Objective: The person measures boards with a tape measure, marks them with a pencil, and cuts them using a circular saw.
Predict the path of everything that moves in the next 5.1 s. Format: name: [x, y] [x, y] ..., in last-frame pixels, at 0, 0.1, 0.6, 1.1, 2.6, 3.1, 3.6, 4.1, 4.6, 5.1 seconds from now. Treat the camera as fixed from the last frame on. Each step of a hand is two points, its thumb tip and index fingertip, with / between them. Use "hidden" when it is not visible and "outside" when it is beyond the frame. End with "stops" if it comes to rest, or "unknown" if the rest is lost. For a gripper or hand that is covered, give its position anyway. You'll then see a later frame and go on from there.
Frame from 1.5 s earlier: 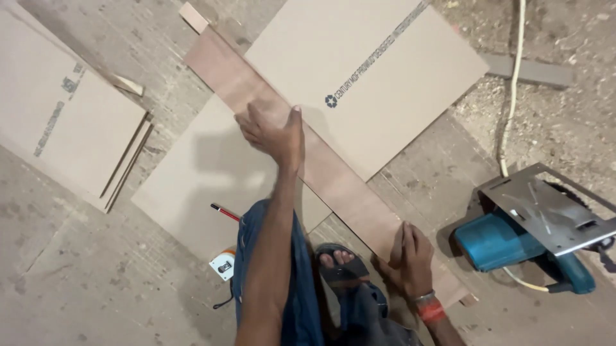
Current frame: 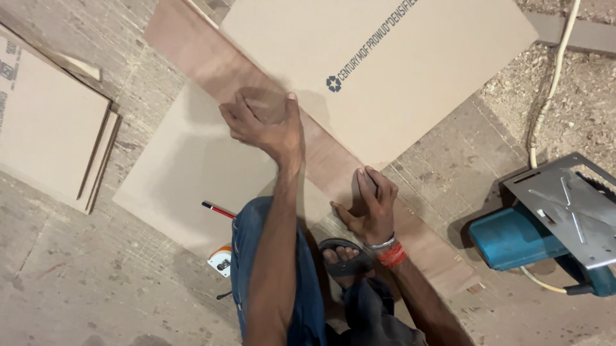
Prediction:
long reddish plywood strip: [316, 149] [316, 149] [318, 148] [316, 146] [314, 148] [310, 143] [284, 135] [302, 165] stops
left hand: [293, 98]/[238, 92] [293, 98]/[239, 93] [294, 99]/[240, 92] [292, 98]/[239, 94] [293, 99]/[240, 94] [275, 93]/[241, 94] [266, 89]/[236, 80] [302, 113]/[250, 77] [296, 122]/[232, 67] [293, 125]/[238, 73]
right hand: [334, 204]/[359, 169] [334, 205]/[358, 169] [335, 206]/[359, 170] [334, 206]/[358, 171] [333, 208]/[357, 172] [368, 181]/[375, 175] [375, 175]/[380, 175] [379, 186]/[382, 184] [589, 295]/[572, 289] [608, 252]/[593, 240]

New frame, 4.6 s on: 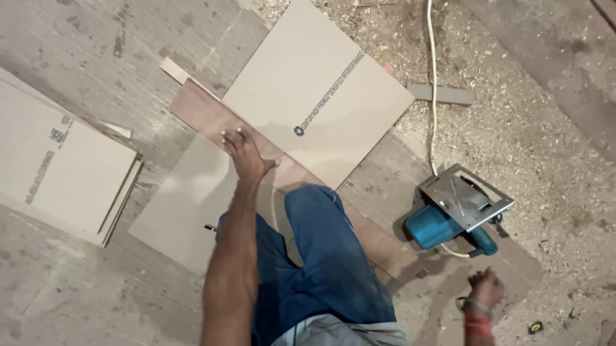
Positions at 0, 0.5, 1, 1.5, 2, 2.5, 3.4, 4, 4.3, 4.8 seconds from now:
teal circular saw: [456, 211] [447, 212] [386, 168] [376, 171] [353, 149] [296, 109] [231, 68] [409, 170] [436, 196] hidden
MDF panel with star logo: [320, 96] [320, 96] [320, 96] [320, 96] [320, 96] [320, 96] [320, 96] [320, 96] [320, 96] [314, 81]
left hand: [280, 161]/[238, 130] [278, 164]/[242, 133] [277, 169]/[242, 137] [280, 168]/[247, 137] [275, 165]/[247, 133] [272, 158]/[247, 130] [272, 156]/[248, 128] [255, 137]/[221, 111] [244, 112]/[225, 98] [234, 76]/[218, 67]
right hand: [491, 255]/[483, 256] [484, 218]/[475, 212] [394, 193]/[397, 185] [384, 195]/[387, 184] [357, 169]/[360, 159] [298, 123]/[303, 116] [232, 60]/[238, 54] [439, 181]/[428, 184] [396, 198]/[397, 199] [379, 143]/[376, 135]

